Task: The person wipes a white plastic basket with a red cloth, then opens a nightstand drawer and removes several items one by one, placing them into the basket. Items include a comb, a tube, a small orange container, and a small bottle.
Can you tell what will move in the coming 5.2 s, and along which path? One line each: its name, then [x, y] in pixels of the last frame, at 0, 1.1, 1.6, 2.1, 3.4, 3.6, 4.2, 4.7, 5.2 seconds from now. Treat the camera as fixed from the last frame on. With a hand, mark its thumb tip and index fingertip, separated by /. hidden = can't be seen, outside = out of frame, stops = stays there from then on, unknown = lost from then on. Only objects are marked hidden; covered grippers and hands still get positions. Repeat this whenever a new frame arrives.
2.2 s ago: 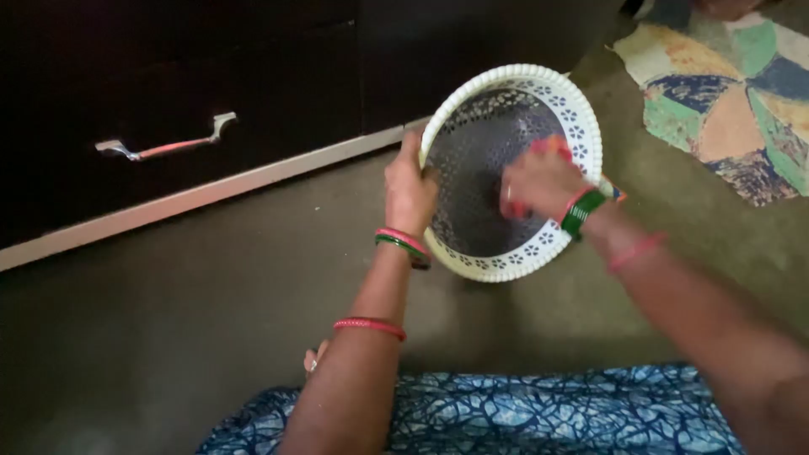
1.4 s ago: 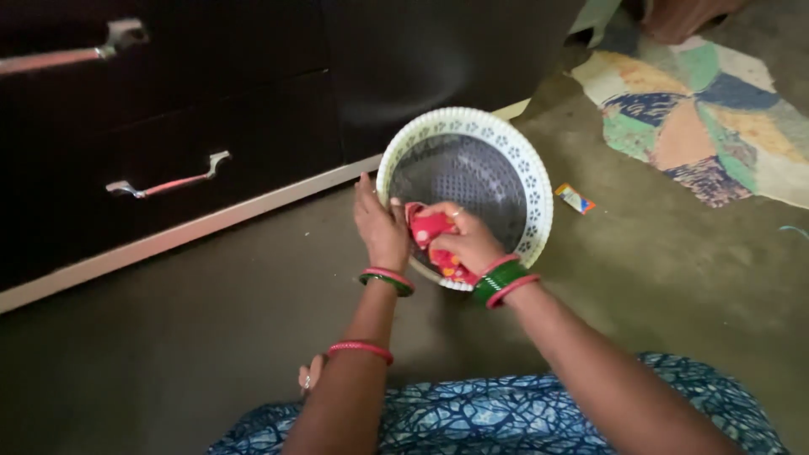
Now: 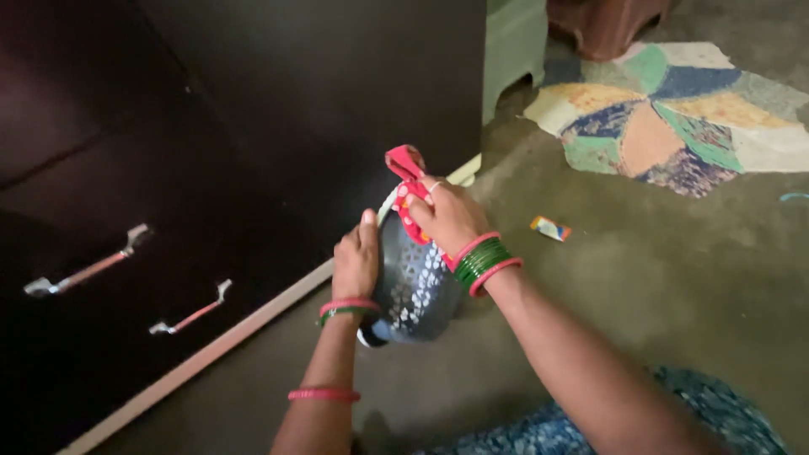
grey plastic basket with white rim: [412, 272] [400, 272] [417, 275] [408, 273] [434, 269] [424, 272] [435, 267] [430, 254] [432, 232]
red patterned cloth: [412, 196] [482, 257] [421, 203] [479, 242] [460, 198] [490, 249] [458, 210] [487, 228] [498, 190]
left hand: [371, 215]/[379, 235] [340, 258]/[348, 271] [389, 194]/[382, 209] [331, 223]/[339, 232] [377, 217]/[383, 235] [345, 240]/[355, 265] [427, 219]/[410, 235] [342, 236]/[372, 238] [333, 224]/[369, 215]
right hand: [412, 201]/[418, 179] [476, 217]/[467, 225] [424, 210]/[427, 195] [478, 210]/[466, 211] [460, 188]/[456, 171] [490, 210]/[482, 212] [456, 209]/[461, 176] [479, 218]/[487, 196] [492, 199]/[493, 173]

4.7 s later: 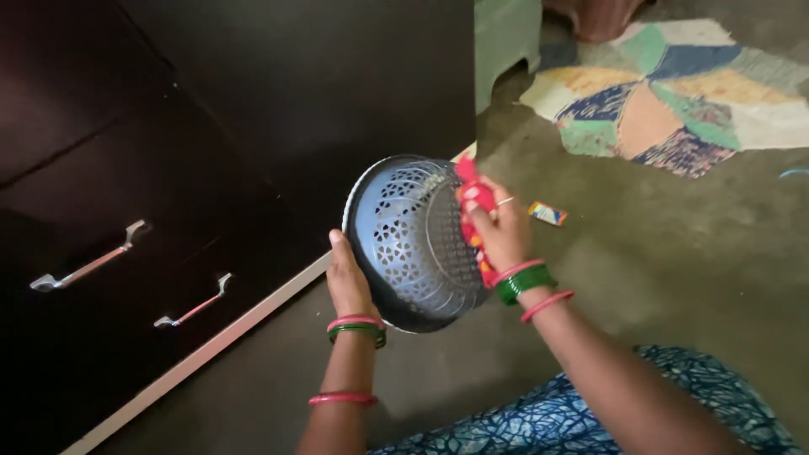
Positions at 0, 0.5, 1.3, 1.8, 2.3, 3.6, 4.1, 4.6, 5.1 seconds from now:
grey plastic basket with white rim: [420, 243] [418, 226] [450, 225] [500, 193] [525, 236] [671, 217] [699, 214] stops
red patterned cloth: [474, 212] [481, 174] [501, 330] stops
left hand: [331, 230]/[363, 231] [320, 218]/[357, 208] [434, 229]/[409, 231] [477, 269]/[497, 255] [433, 220]/[402, 206] [601, 236]/[591, 226] [519, 231]/[515, 227] [439, 228]/[447, 225] [449, 211]/[462, 210]
right hand: [468, 204]/[475, 182] [479, 185]/[479, 158] [522, 201]/[506, 197] [572, 199]/[563, 189] [589, 226]/[592, 202] [702, 230]/[714, 214] [570, 230]/[567, 215] [541, 229]/[537, 214] [536, 228]/[530, 210]

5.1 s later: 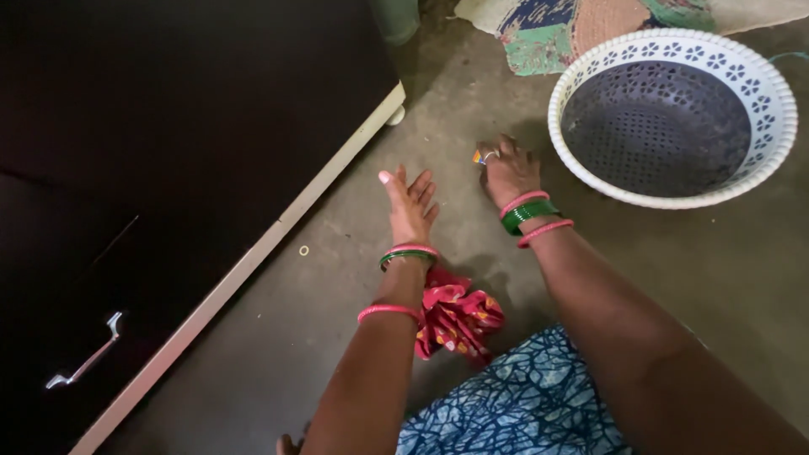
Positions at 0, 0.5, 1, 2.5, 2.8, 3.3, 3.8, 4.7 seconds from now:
small orange and white sachet: [484, 157] [492, 159] [442, 188] [493, 132] [589, 132] [565, 135] stops
left hand: [381, 174]/[401, 167] [373, 179]/[392, 175] [390, 195]/[401, 198] [480, 153]/[468, 138] [523, 126]/[519, 118] [434, 164]/[433, 148] [351, 233]/[332, 207] [51, 303]/outside
right hand: [490, 168]/[480, 149] [484, 186]/[484, 169] [451, 188]/[443, 167] [546, 125]/[550, 107] [579, 125]/[594, 109] [472, 155]/[462, 135] [367, 211]/[354, 197] [38, 281]/[6, 272]

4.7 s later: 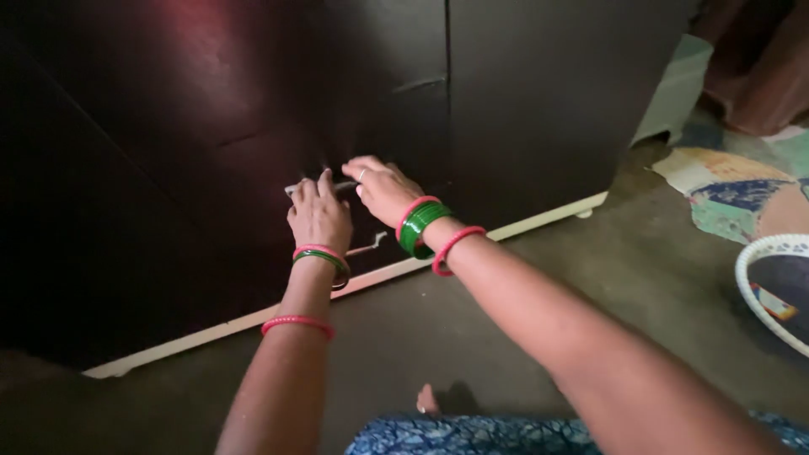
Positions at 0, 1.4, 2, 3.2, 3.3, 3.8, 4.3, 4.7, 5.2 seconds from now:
dark drawer with metal handle: [331, 190] [327, 241] [319, 315] [329, 299] stops
turquoise comb: hidden [302, 182] [302, 182] [265, 176] [269, 176] [319, 162] [425, 105] [560, 128] [675, 187]
left hand: [344, 205]/[328, 174] [347, 210]/[329, 209] [325, 271]/[308, 282] [268, 195]/[262, 183] [272, 196]/[266, 182] [271, 194]/[263, 180] [331, 115]/[324, 84] [501, 152]/[466, 121] [610, 192]/[575, 185]
right hand: [361, 187]/[348, 174] [377, 206]/[382, 192] [374, 256]/[380, 248] [275, 170]/[278, 161] [284, 169]/[287, 161] [367, 142]/[367, 141] [511, 107]/[513, 83] [648, 122]/[653, 101] [762, 193]/[772, 176]

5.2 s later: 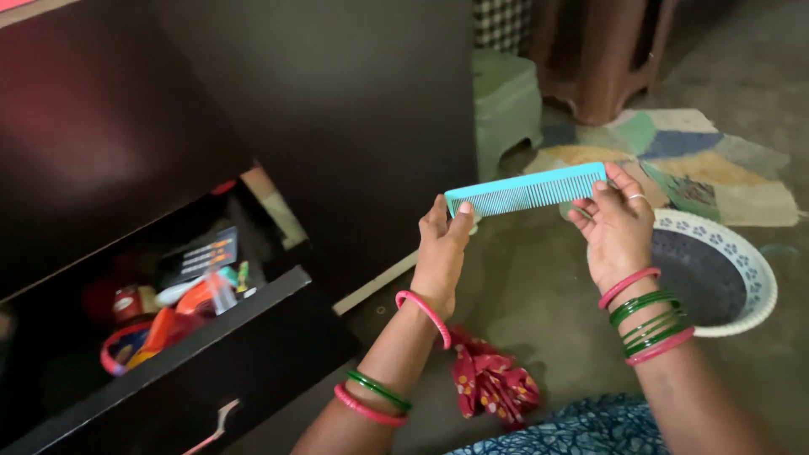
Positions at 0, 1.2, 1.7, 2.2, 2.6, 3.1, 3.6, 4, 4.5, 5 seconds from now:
turquoise comb: [526, 191] [689, 282] [660, 291] [660, 291] [660, 291] [660, 291] [660, 291] hidden hidden hidden
left hand: [466, 207]/[439, 204] [638, 267]/[623, 260] [576, 265]/[570, 270] [532, 260]/[523, 251] [522, 293]/[520, 253] [384, 254]/[360, 196] [108, 252]/[76, 205] [53, 249]/[74, 217] [88, 284]/[101, 267] [90, 301]/[74, 307]
right hand: [598, 185]/[603, 168] [682, 280]/[699, 272] [578, 280]/[586, 259] [540, 280]/[542, 260] [520, 257]/[513, 241] [390, 209]/[379, 189] [188, 229]/[188, 210] [126, 277]/[130, 263] [136, 268]/[129, 276] [131, 247]/[128, 247]

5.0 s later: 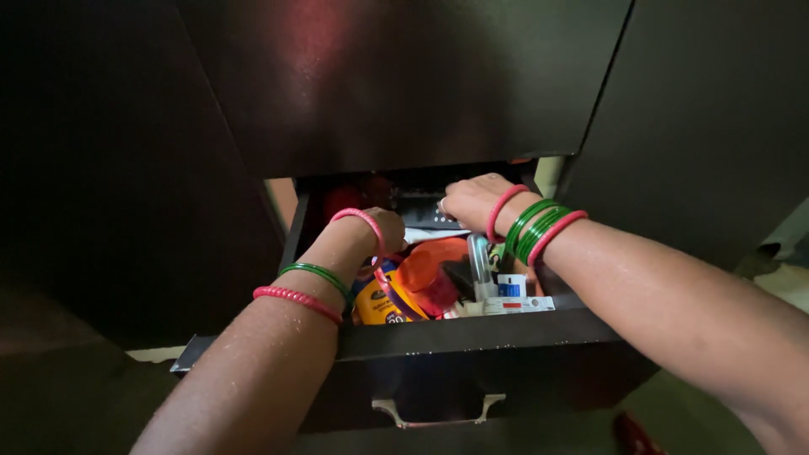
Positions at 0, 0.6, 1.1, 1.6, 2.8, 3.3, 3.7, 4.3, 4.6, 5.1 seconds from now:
white toothpaste tube: [432, 234] [432, 234] [438, 223] [433, 215] [421, 219] [412, 211] stops
black remote control: [432, 212] [426, 213] [423, 204] hidden hidden [440, 228] stops
left hand: [404, 247]/[388, 245] [413, 218]/[415, 202] [410, 257]/[390, 246] [416, 234]/[399, 216] [394, 241]/[378, 236] [396, 239]/[379, 230] [404, 237]/[384, 221] [407, 234]/[391, 219] [416, 240]/[398, 227] [421, 230]/[407, 225]
right hand: [463, 218]/[457, 217] [454, 223]/[457, 225] [450, 220]/[448, 211] [439, 232]/[435, 221] [467, 222]/[466, 224] [450, 216]/[453, 211] [458, 220]/[455, 218] [441, 215]/[446, 212] [431, 226]/[431, 212] [428, 224]/[430, 212]

